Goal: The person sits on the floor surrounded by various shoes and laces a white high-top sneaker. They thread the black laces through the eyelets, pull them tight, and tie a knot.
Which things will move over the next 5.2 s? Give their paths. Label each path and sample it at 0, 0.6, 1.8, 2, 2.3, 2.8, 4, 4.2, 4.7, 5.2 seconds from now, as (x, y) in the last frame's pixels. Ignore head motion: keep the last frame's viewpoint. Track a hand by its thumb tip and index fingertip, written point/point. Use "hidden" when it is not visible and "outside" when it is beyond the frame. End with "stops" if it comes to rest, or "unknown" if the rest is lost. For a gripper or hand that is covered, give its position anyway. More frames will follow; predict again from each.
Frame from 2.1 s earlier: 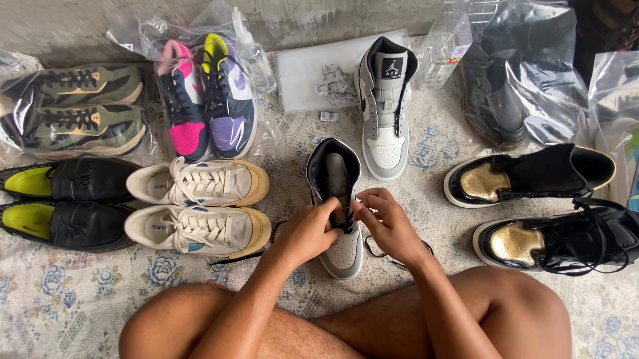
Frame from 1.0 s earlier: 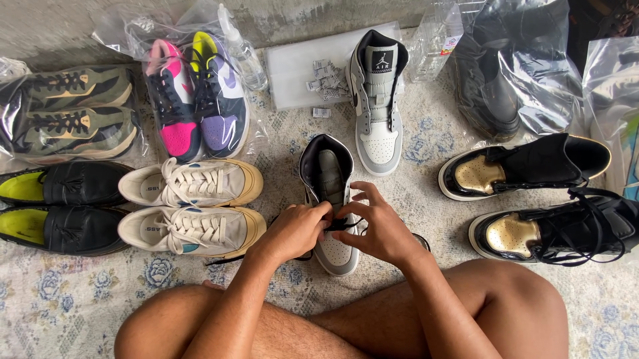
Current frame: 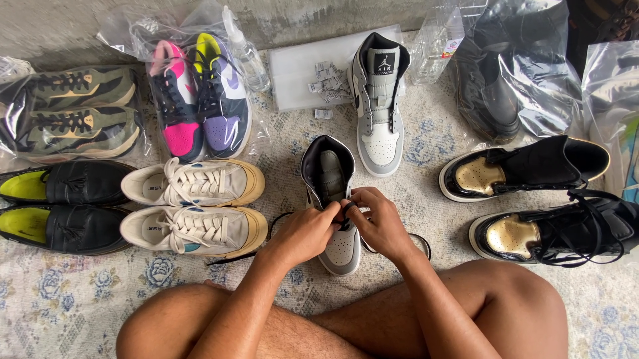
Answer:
black shoelace: (343, 216) (343, 219) (344, 222) (344, 221) (344, 222) (346, 222) (350, 226) stops
white and grey high-top sneaker: (332, 203) (332, 205) (328, 209) (328, 208) (324, 209) (325, 207) (313, 213) (312, 215) (304, 220) (300, 222)
left hand: (328, 228)/(337, 215) (324, 227)/(330, 216) (317, 227)/(329, 212) (318, 225)/(331, 209) (321, 227)/(342, 214) (329, 230)/(337, 221) (344, 236)/(336, 221) (346, 234)/(336, 221) (330, 227)/(340, 220) (328, 228)/(326, 220)
right hand: (345, 202)/(349, 209) (346, 200)/(348, 212) (347, 197)/(348, 215) (347, 197)/(348, 214) (348, 199)/(347, 215) (353, 196)/(357, 222) (367, 204)/(385, 223) (361, 222)/(365, 233) (358, 233)/(359, 234) (360, 232)/(366, 234)

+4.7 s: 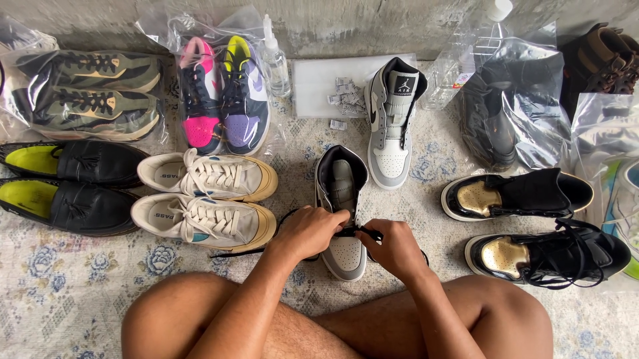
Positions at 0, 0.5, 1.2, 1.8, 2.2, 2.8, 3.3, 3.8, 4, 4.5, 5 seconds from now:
black shoelace: (351, 232) (352, 231) (352, 232) (342, 226) (339, 236) (319, 300) hidden (312, 284) (325, 259) (333, 232) (331, 239)
white and grey high-top sneaker: (342, 211) (343, 211) (343, 215) (321, 227) stops
left hand: (335, 229)/(344, 223) (333, 230)/(333, 222) (330, 231)/(321, 233) (313, 229)/(309, 240) (302, 255)/(311, 264) (254, 279)/(292, 282) unknown
right hand: (363, 237)/(363, 238) (365, 236)/(371, 239) (364, 239)/(370, 228) (362, 233)/(361, 246) (381, 236)/(367, 250) (433, 232)/(397, 262) unknown

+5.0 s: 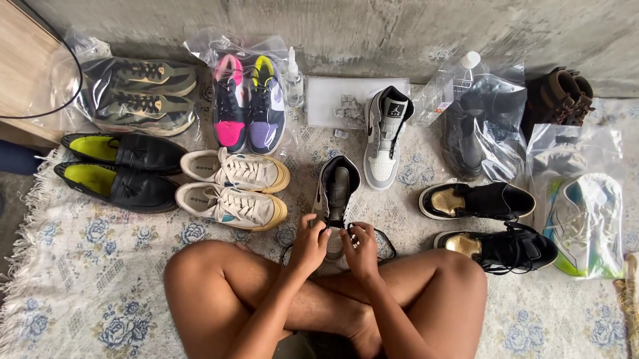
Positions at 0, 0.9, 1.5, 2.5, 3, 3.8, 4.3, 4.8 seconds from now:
black shoelace: (336, 224) (345, 239) (338, 226) (336, 223) (337, 224) (339, 225) (340, 225) (345, 224)
left hand: (328, 230)/(325, 231) (348, 270)/(347, 259) (292, 230)/(279, 227) (319, 247)/(317, 243) (327, 227)/(318, 227) (331, 237)/(329, 246) (321, 225)/(322, 233) (334, 220)/(333, 220)
right hand: (342, 230)/(347, 236) (363, 235)/(353, 238) (379, 242)/(381, 243) (350, 254)/(349, 256) (341, 235)/(351, 233) (348, 240)/(350, 245) (356, 228)/(355, 237) (344, 232)/(353, 225)

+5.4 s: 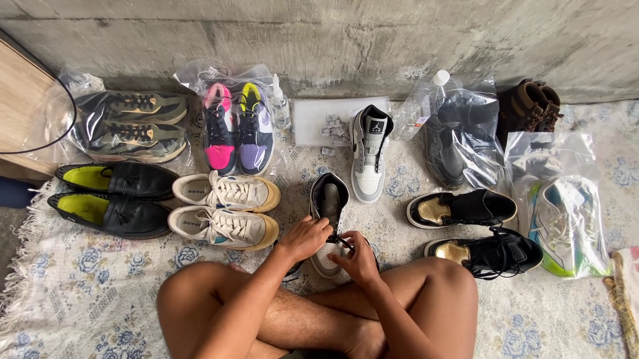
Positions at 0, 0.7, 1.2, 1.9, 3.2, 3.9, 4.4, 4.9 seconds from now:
left hand: (323, 235)/(323, 234) (326, 235)/(327, 229) (329, 239)/(327, 232) (328, 240)/(325, 239) (331, 235)/(322, 238) (331, 236)/(333, 240) (325, 237)/(312, 227) (321, 247)/(316, 248)
right hand: (330, 255)/(343, 236) (331, 256)/(344, 236) (331, 256)/(345, 236) (332, 256)/(346, 236) (332, 256)/(346, 235) (333, 255)/(347, 234) (342, 244)/(344, 243) (340, 246)/(342, 245)

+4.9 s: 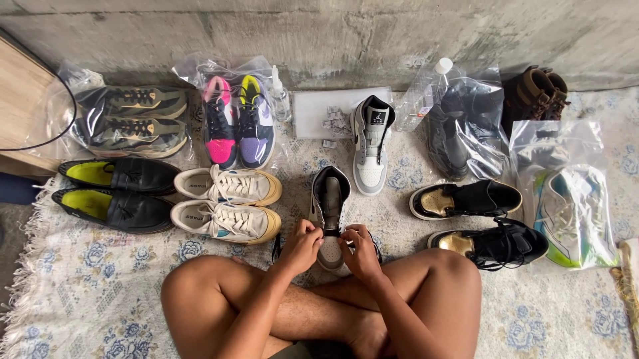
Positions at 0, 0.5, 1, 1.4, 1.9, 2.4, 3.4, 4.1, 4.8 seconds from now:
black shoelace: (332, 233) (330, 235) (333, 255) (331, 261) (334, 272) (331, 276) (309, 269) (321, 266) (326, 251)
left hand: (322, 241)/(316, 242) (321, 257)/(318, 264) (342, 331)/(342, 323) (349, 350)/(340, 354) (330, 281)/(341, 270) (326, 305)/(325, 292) (318, 290)/(325, 283) (316, 290)/(308, 296) (290, 256)/(293, 263)
right hand: (341, 239)/(343, 239) (339, 256)/(342, 261) (333, 290)/(332, 285) (335, 300)/(334, 307) (351, 296)/(344, 302) (424, 184)/(414, 212) (334, 210)/(331, 211) (352, 249)/(345, 252) (361, 262)/(358, 263)

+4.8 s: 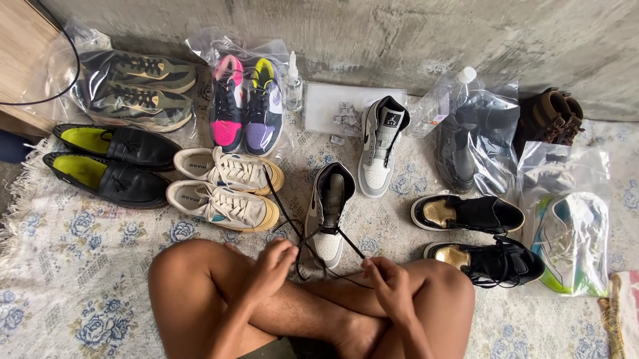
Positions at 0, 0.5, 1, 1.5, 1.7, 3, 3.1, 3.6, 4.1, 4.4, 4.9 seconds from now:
black shoelace: (332, 249) (327, 233) (318, 237) (348, 261) (356, 261) (350, 244) (350, 245) (355, 244) (344, 256) (330, 257) (352, 254)
left hand: (294, 250)/(296, 257) (212, 255)/(225, 257) (170, 262)/(184, 268) outside (349, 292)/(342, 303) (323, 230)/(326, 216) (325, 229)/(332, 218) (334, 241)/(338, 240) (314, 267)/(312, 271) (280, 248)/(280, 245) (323, 282)/(319, 281)
right hand: (366, 265)/(362, 265) (396, 246)/(400, 257) (385, 257)/(389, 249) (328, 236)/(329, 231) (347, 247)/(347, 239) (369, 251)/(355, 255) (366, 258)/(357, 258) (374, 255)/(374, 249) (353, 275)/(353, 273) (356, 275)/(355, 272) (348, 283)/(346, 280)

